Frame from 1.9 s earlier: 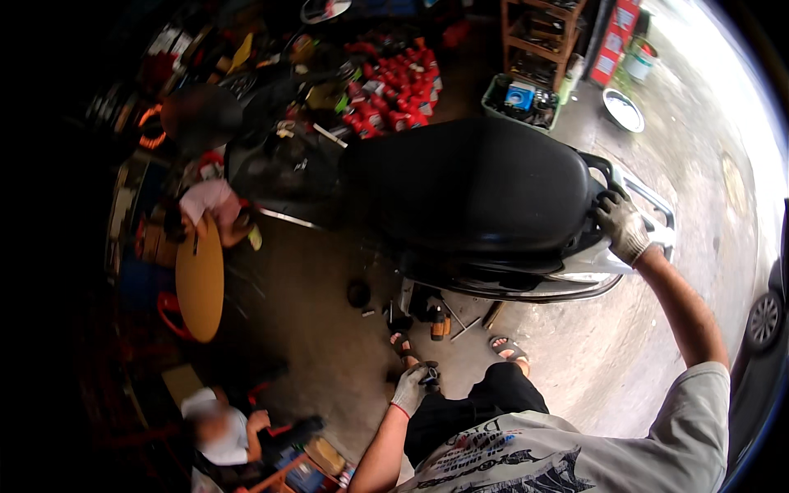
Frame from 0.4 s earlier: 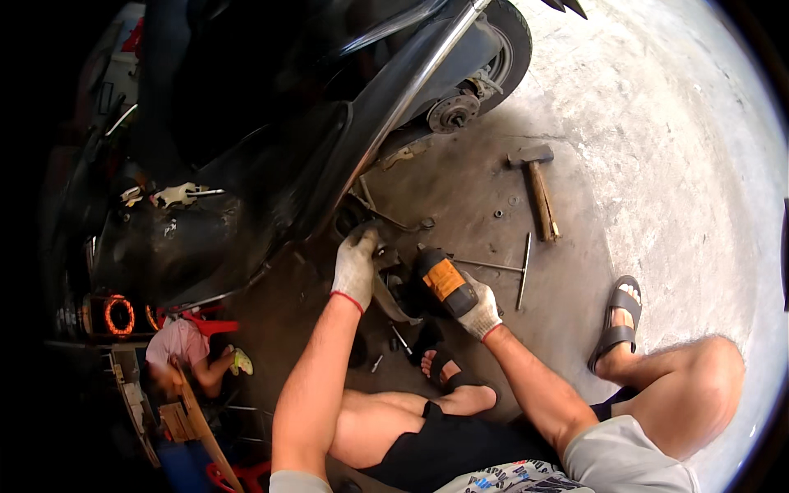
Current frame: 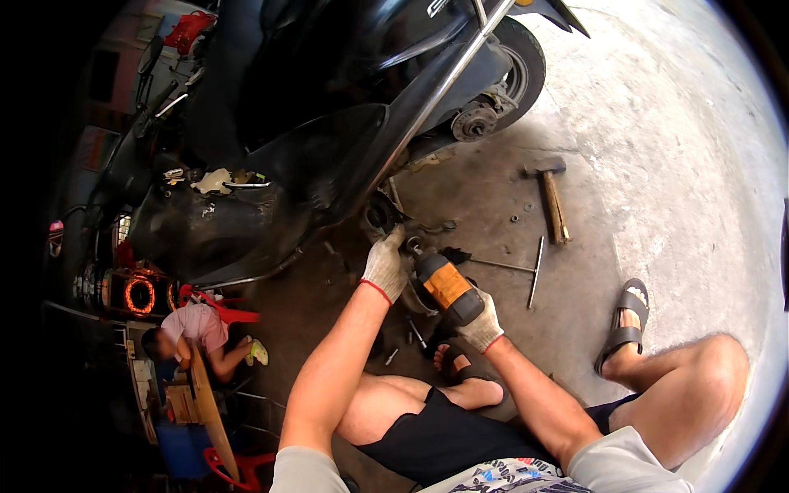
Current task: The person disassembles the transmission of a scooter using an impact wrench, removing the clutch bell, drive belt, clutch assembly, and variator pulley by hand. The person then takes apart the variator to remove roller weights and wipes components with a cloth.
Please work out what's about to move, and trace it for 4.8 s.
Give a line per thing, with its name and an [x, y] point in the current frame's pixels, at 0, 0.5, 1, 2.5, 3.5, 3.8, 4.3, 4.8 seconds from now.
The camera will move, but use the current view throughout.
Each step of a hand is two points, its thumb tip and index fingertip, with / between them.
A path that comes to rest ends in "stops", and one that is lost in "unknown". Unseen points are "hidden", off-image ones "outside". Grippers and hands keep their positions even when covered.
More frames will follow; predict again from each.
orange and black impact wrench: [446, 288] [449, 283] [454, 278] [401, 220] [401, 212] [389, 212] stops
left hand: [401, 226]/[416, 224] [406, 229]/[416, 227] [404, 226]/[416, 223] [378, 180]/[392, 174] [403, 196]/[396, 190] [365, 181]/[375, 176] stops
right hand: [443, 310]/[442, 288] [445, 306]/[440, 288] [441, 300]/[439, 274] [403, 224]/[413, 202] [402, 212]/[410, 202] [390, 212]/[399, 201] stops

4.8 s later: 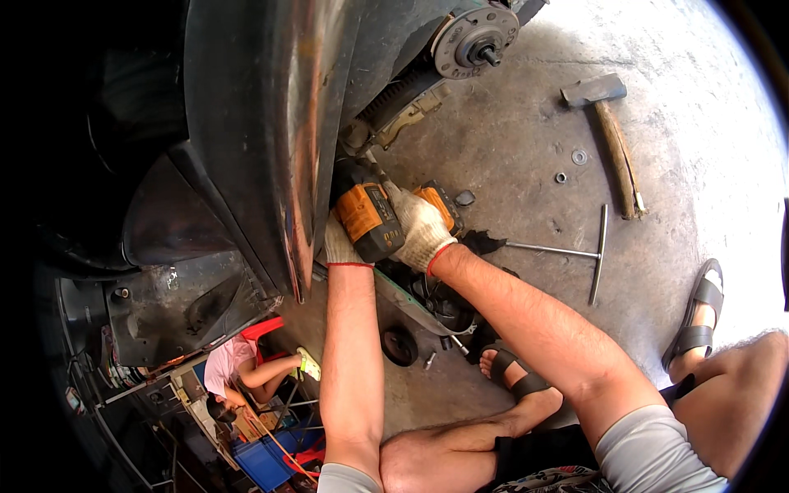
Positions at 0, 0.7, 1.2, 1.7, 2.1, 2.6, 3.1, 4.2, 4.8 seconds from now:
orange and black impact wrench: [377, 218] [395, 214] [406, 222] [528, 288] [561, 335] [575, 331] [572, 345] stops
left hand: [325, 182]/[341, 171] [340, 177]/[350, 168] [332, 162]/[352, 141] [334, 146]/[349, 138] [416, 256]/[414, 228] [430, 336]/[415, 326] [410, 318]/[392, 308] [351, 139]/[359, 122] [333, 145]/[340, 119]
right hand: [374, 222]/[383, 197] [393, 228]/[400, 191] [413, 232]/[413, 191] [519, 314]/[507, 275] [570, 340]/[571, 305] [584, 338]/[586, 308] [472, 192]/[467, 162] [351, 137]/[348, 122] [361, 133]/[354, 117]

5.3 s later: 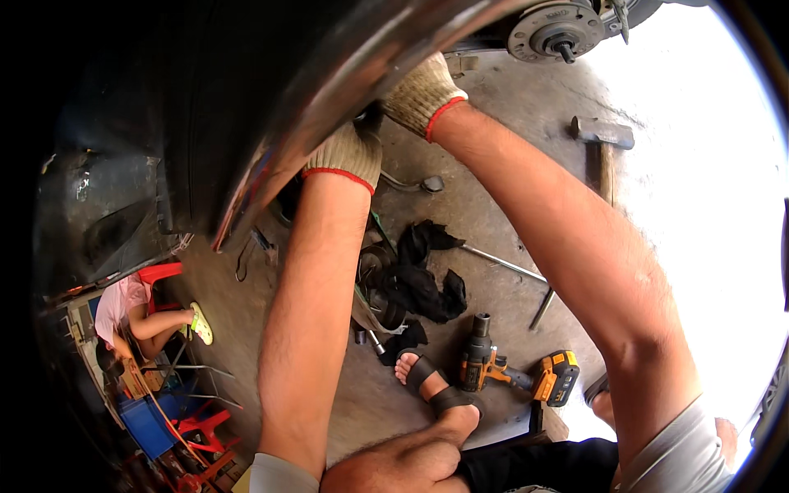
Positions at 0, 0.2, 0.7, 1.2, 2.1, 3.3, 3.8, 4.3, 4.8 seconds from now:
silver toothed variator pulley disc: hidden [376, 99] [350, 100] [341, 108] [350, 115] [406, 181] [449, 327] [442, 349] [382, 359]
left hand: [328, 68]/[341, 51] [329, 74]/[341, 57] [319, 78]/[335, 65] [306, 82]/[325, 72] [307, 85]/[329, 75] [342, 184]/[389, 174] [419, 327]/[430, 301] [428, 359]/[412, 334] [350, 362]/[363, 347]
right hand: [358, 61]/[355, 44] [361, 59]/[358, 46] [370, 72]/[367, 67] [355, 67]/[354, 53] [360, 70]/[355, 48] [445, 182]/[444, 162] [498, 305]/[491, 285] [460, 344]/[461, 332] [446, 283]/[445, 264]

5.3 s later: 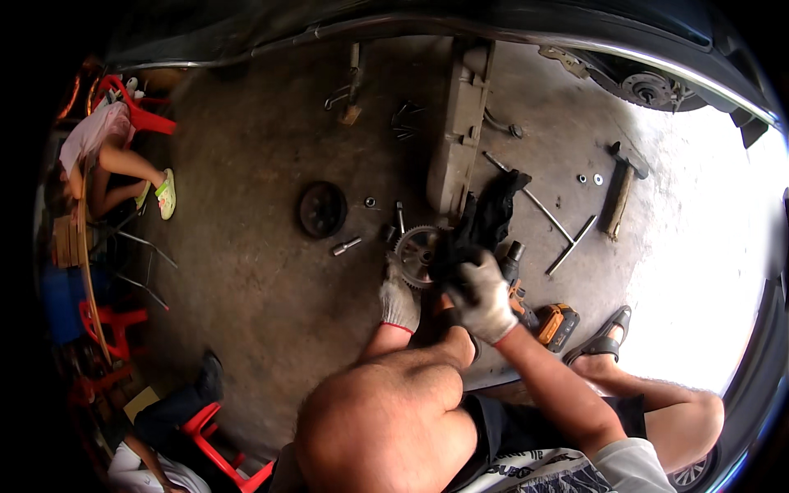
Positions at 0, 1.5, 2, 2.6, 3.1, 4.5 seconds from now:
silver toothed variator pulley disc: [422, 256] [416, 246] [361, 158] [353, 158] [353, 154] hidden
black cloth: [482, 228] [489, 219] [498, 221] [500, 219] [501, 221] [590, 199]
left hand: [388, 252]/[406, 245] [388, 242]/[398, 240] [337, 148]/[343, 152] [329, 158]/[322, 150] [315, 163]/[305, 153] [581, 192]/[586, 170]
right hand: [451, 286]/[453, 269] [507, 236]/[518, 225] [514, 272]/[521, 268] [506, 259]/[515, 252] [505, 263]/[514, 251] [611, 216]/[610, 203]

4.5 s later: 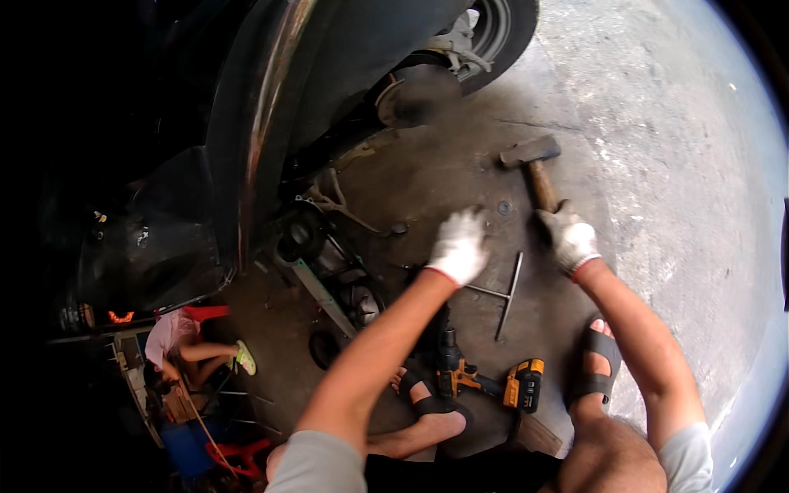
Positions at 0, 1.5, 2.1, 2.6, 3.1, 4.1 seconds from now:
wooden-handled hammer: [540, 181] [589, 189] stops
black toothed drive belt: [339, 138] [339, 138] [339, 138] [323, 153] [318, 154] [332, 156]
left hand: [488, 240]/[483, 211] [465, 223]/[452, 204] [363, 175]/[367, 168] [348, 129]/[344, 131] [386, 113]/[371, 93] [377, 116]/[360, 112]
right hand: [551, 230]/[543, 215] [463, 31]/[459, 32] [474, 75]/[475, 76] [432, 99]/[447, 82] [433, 106]/[453, 82] [426, 116]/[464, 73]

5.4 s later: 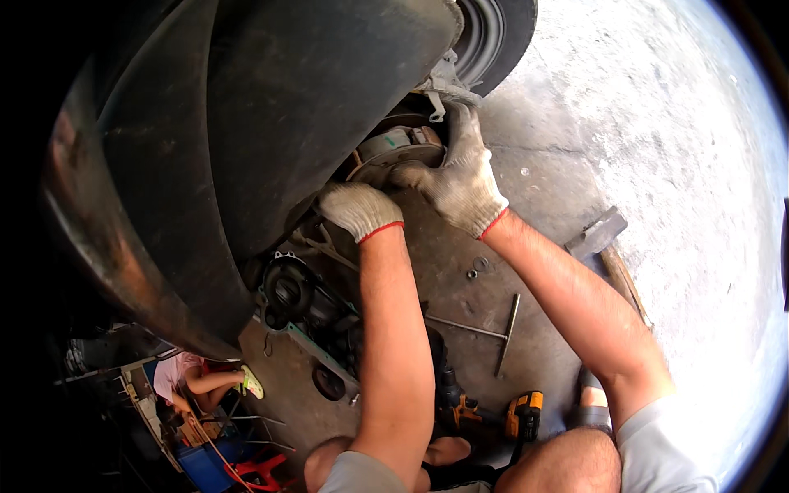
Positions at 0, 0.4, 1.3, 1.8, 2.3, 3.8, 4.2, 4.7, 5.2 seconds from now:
round metal clutch assembly: [397, 150] [401, 148] [402, 144] [400, 151] [404, 149] [466, 258] [544, 314] [562, 328] [556, 339]
black toothed drive belt: [308, 210] [315, 207] [338, 212] [347, 217] [348, 217] [376, 251] [485, 314] [519, 341] [540, 333]
left hand: [317, 164]/[316, 140] [325, 191]/[315, 183] [298, 237]/[289, 229] [311, 236]/[301, 223] [309, 237]/[303, 225] [339, 275]/[333, 262] [443, 344]/[437, 321] [513, 359]/[509, 332] [543, 324]/[538, 306]
right hand: [402, 169]/[445, 97] [407, 159]/[447, 108] [410, 151]/[440, 117] [392, 154]/[432, 120] [395, 157]/[432, 129] [512, 225]/[488, 261] [584, 301]/[553, 297] [588, 310]/[565, 301] [565, 337]/[582, 299]

